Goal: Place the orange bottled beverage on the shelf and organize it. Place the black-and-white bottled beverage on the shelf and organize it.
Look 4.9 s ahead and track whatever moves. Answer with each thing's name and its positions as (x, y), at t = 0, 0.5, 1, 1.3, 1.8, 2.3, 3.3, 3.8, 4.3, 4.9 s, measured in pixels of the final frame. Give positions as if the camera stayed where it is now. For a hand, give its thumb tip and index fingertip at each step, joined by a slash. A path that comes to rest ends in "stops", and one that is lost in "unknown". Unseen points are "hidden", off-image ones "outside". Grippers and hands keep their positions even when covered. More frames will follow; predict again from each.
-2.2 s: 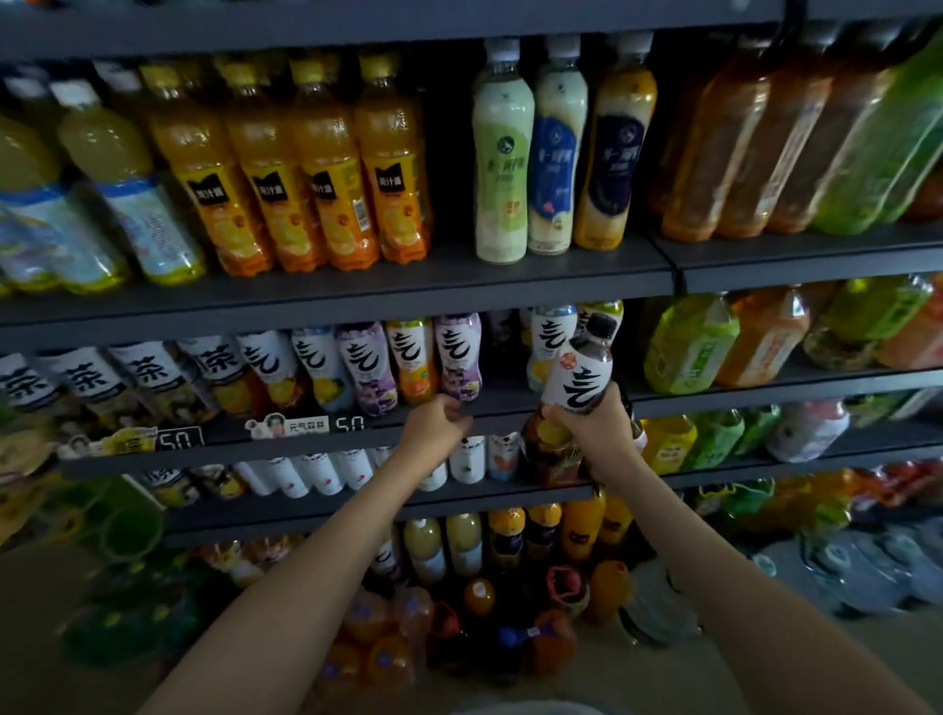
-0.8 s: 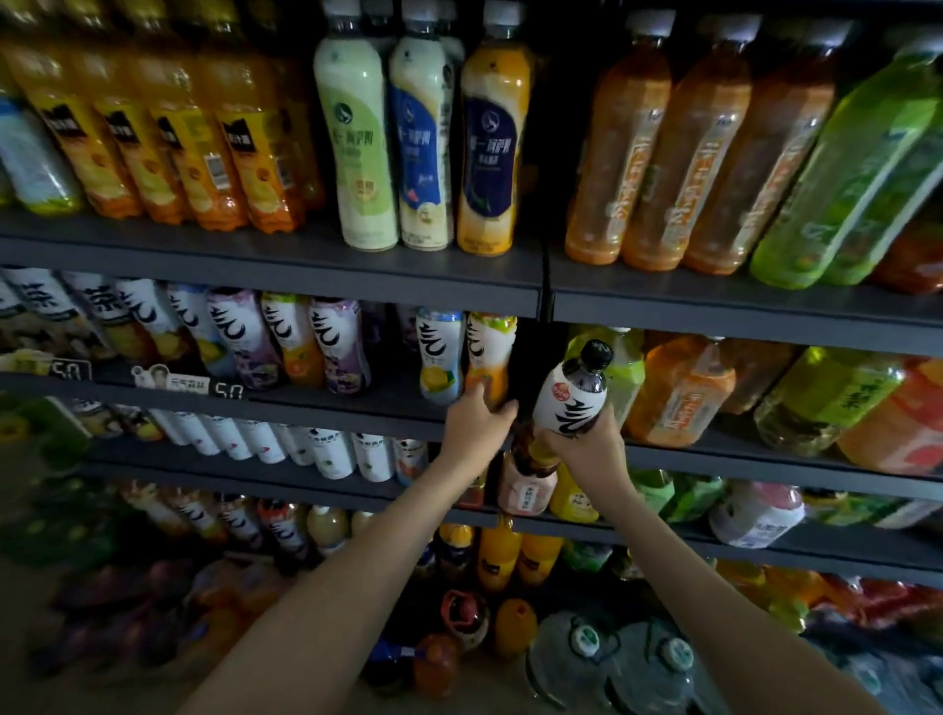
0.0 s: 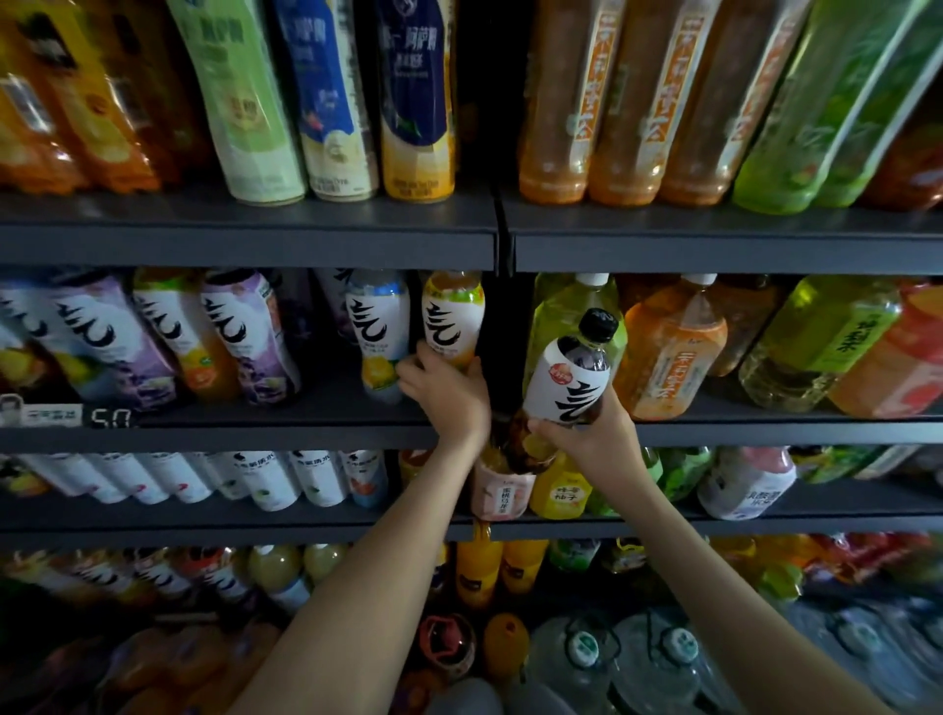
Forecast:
dark soda bottle with black-and-white label: (566, 386) (507, 366) (448, 324) (441, 326) stops
orange soda bottle with white label: (452, 324) (371, 395) (331, 392) (331, 397) (271, 405) (248, 452) (204, 423) (173, 438) (194, 439) outside
left hand: (472, 361)/(424, 345) (414, 427)/(371, 395) (372, 428)/(326, 392) (363, 434)/(323, 395) (290, 462)/(271, 432) (254, 525)/(255, 474) (182, 493)/(207, 446) (124, 506)/(170, 463) (123, 490)/(157, 457) outside
right hand: (531, 421)/(565, 373) (475, 400)/(514, 356) (422, 358)/(464, 329) (420, 368)/(474, 342) (218, 451)/(290, 395) (205, 487)/(269, 436) (143, 453)/(185, 431) (95, 479)/(176, 443) (114, 479)/(175, 428) outside

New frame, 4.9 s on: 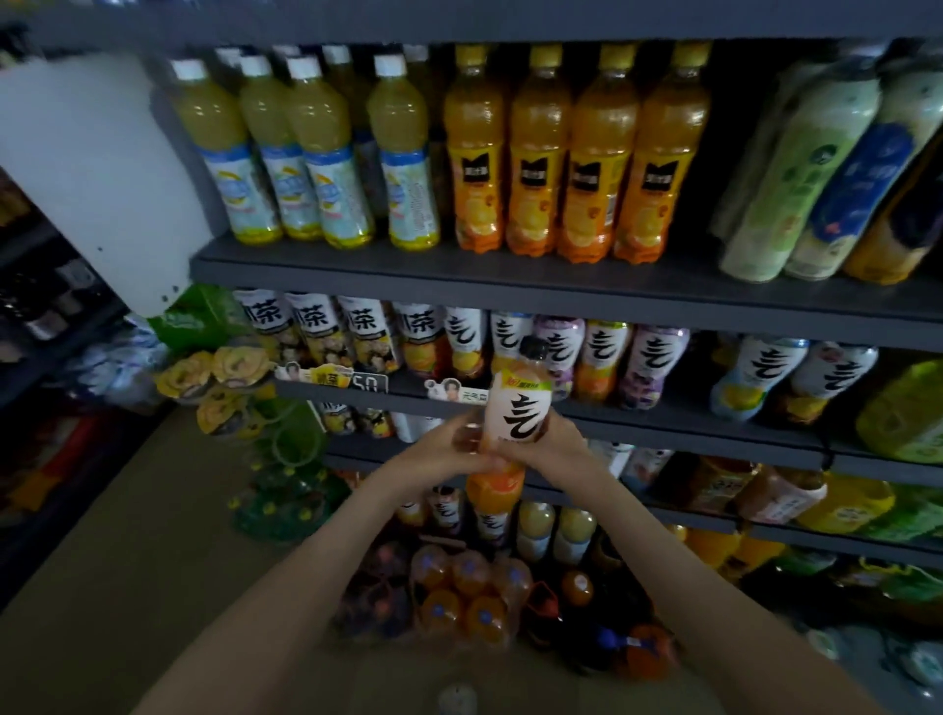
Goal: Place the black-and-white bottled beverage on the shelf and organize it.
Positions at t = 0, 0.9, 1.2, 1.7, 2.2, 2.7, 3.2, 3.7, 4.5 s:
orange soda bottle with white label: (513, 423) (366, 389) (379, 391) (394, 392) (441, 388) (639, 412) (657, 404) (642, 413) (565, 422)
dark soda bottle with black-and-white label: (466, 338) (466, 338) (474, 336) (467, 334) (534, 378) (761, 413) (768, 406) (740, 424) (669, 416)
left hand: (510, 457)/(507, 416) (383, 414)/(380, 400) (394, 413)/(393, 398) (412, 416)/(407, 396) (459, 421)/(448, 386) (656, 451)/(636, 412) (679, 443)/(660, 407) (667, 452)/(651, 421) (589, 454)/(575, 426)
right hand: (489, 444)/(502, 414) (439, 364)/(488, 343) (446, 348)/(496, 342) (449, 354)/(486, 345) (503, 391)/(547, 367) (726, 429)/(767, 411) (729, 426)/(758, 414) (711, 450)/(728, 433) (642, 446)/(661, 428)

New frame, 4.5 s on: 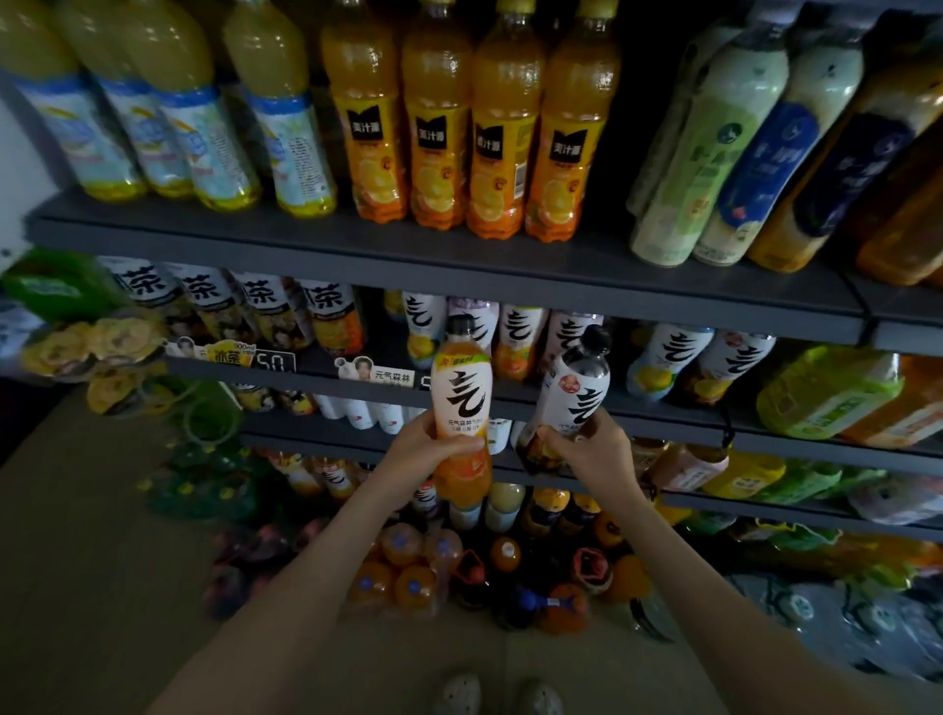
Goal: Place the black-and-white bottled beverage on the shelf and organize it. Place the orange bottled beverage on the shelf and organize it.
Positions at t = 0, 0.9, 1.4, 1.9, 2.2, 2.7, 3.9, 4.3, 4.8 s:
orange soda bottle with white label: (463, 407) (505, 377) (520, 383) (531, 393) (511, 395) (334, 376) (297, 339) (298, 352) (466, 407)
dark soda bottle with black-and-white label: (569, 400) (624, 340) stops
light blue soda bottle with white label: (669, 357) (669, 357) (669, 357) (672, 338) (681, 372) (468, 372) (372, 305) (376, 315) (376, 315)
left hand: (485, 440)/(474, 410) (524, 414)/(513, 375) (541, 420)/(527, 385) (549, 430)/(541, 398) (537, 437)/(522, 400) (362, 414)/(346, 377) (309, 375)/(305, 340) (310, 391)/(310, 354) (468, 451)/(473, 408)
right hand: (542, 430)/(564, 410) (600, 356)/(631, 348) (634, 375)/(660, 366) (651, 353)/(688, 352) (655, 385)/(706, 371) (434, 390)/(474, 363) (359, 317)/(393, 314) (347, 332)/(364, 326) (434, 425)/(479, 391)

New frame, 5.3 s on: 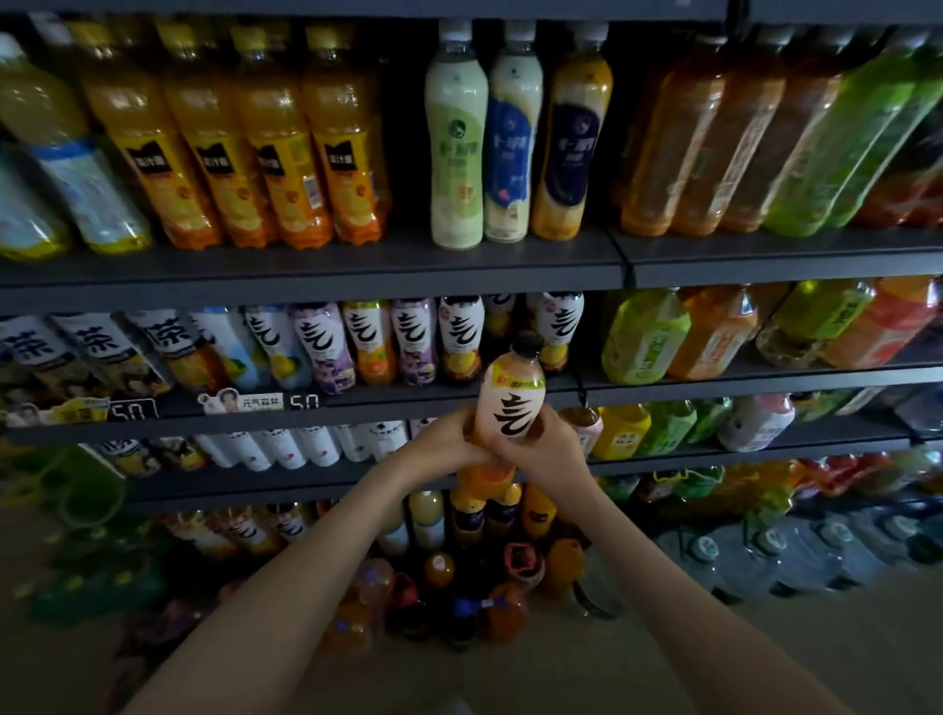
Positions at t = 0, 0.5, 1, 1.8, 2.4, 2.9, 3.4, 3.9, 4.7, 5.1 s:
orange soda bottle with white label: (507, 411) (534, 373) (457, 387) (390, 394) (400, 383) (378, 390) (301, 390) (327, 397) (243, 390) (208, 401)
dark soda bottle with black-and-white label: (461, 333) (461, 333) (461, 333) (471, 328) (505, 322) stops
purple grape soda bottle: (414, 338) (414, 338) (414, 338) (414, 338) (414, 338) (414, 338) (414, 334) (454, 324) stops
left hand: (516, 456)/(509, 411) (462, 394)/(456, 375) (471, 422)/(457, 385) (415, 420)/(396, 391) (424, 410)/(412, 380) (405, 414)/(387, 376) (323, 412)/(308, 378) (344, 420)/(329, 389) (264, 409)/(254, 382) (236, 427)/(227, 399)
right hand: (487, 433)/(512, 410) (516, 380)/(541, 380) (454, 406)/(458, 384) (449, 349)/(484, 339) (482, 344)/(518, 330) (433, 376)/(457, 349) (395, 358)/(437, 340) (435, 342)/(469, 334) (301, 363)/(350, 340) (304, 361)/(348, 338)

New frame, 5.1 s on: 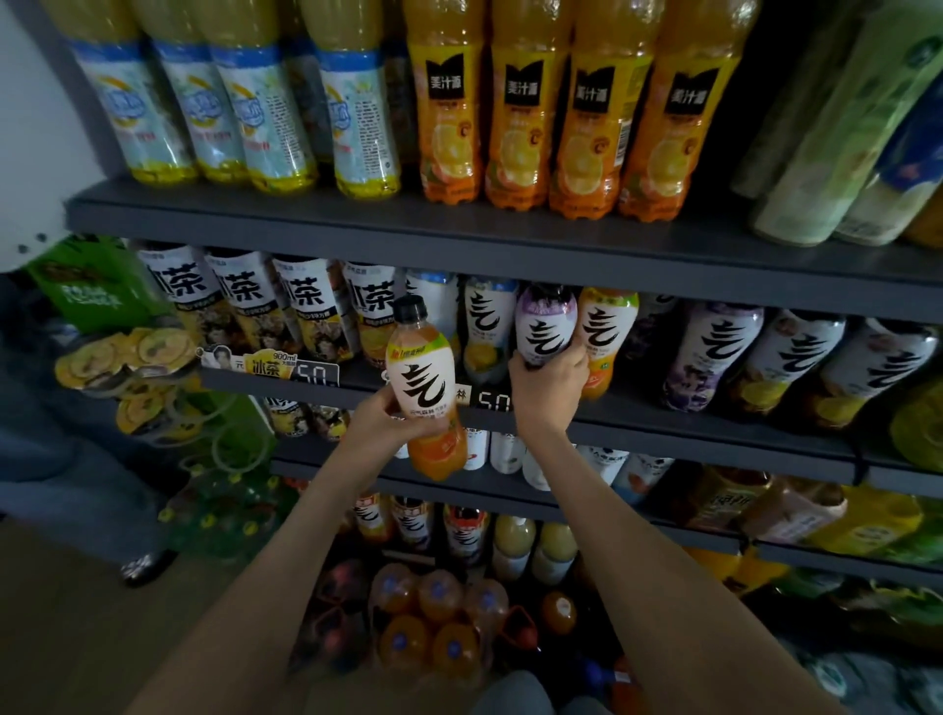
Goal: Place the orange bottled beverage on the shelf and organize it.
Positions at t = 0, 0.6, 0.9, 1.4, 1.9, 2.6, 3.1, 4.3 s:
orange soda bottle with white label: (424, 383) (483, 378) (511, 382) (517, 384) (556, 389) (550, 347) (545, 336) (543, 330)
purple grape soda bottle: (544, 329) (670, 382) (667, 363) (662, 340) (658, 352) stops
left hand: (457, 423)/(438, 385) (505, 417)/(491, 377) (532, 417)/(519, 377) (540, 420)/(524, 377) (574, 428)/(560, 387) (473, 386)/(455, 348) (443, 378)/(440, 352) (508, 361)/(463, 341)
right hand: (519, 354)/(572, 336) (625, 398)/(685, 377) (630, 383)/(682, 373) (635, 362)/(686, 350) (633, 383)/(642, 369) (524, 355)/(573, 329) (520, 336)/(567, 330) (573, 377)/(617, 349)

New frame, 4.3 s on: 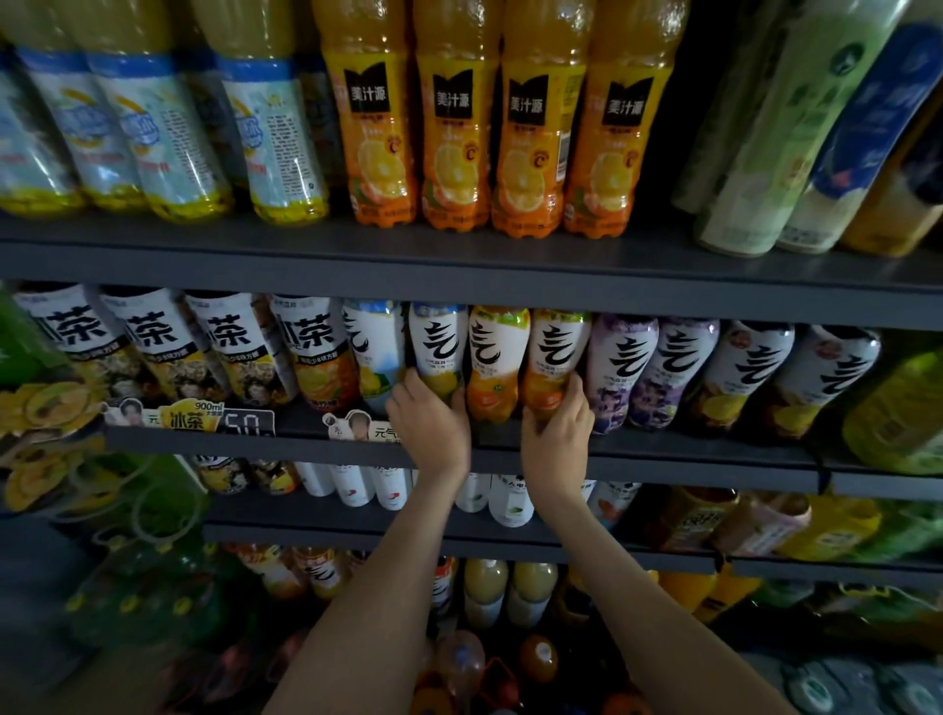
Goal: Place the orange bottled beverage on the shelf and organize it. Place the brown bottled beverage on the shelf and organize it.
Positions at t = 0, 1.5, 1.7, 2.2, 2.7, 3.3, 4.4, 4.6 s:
left hand: (462, 394)/(413, 375) outside outside outside outside outside outside outside
right hand: (532, 406)/(574, 373) outside outside outside outside outside outside outside

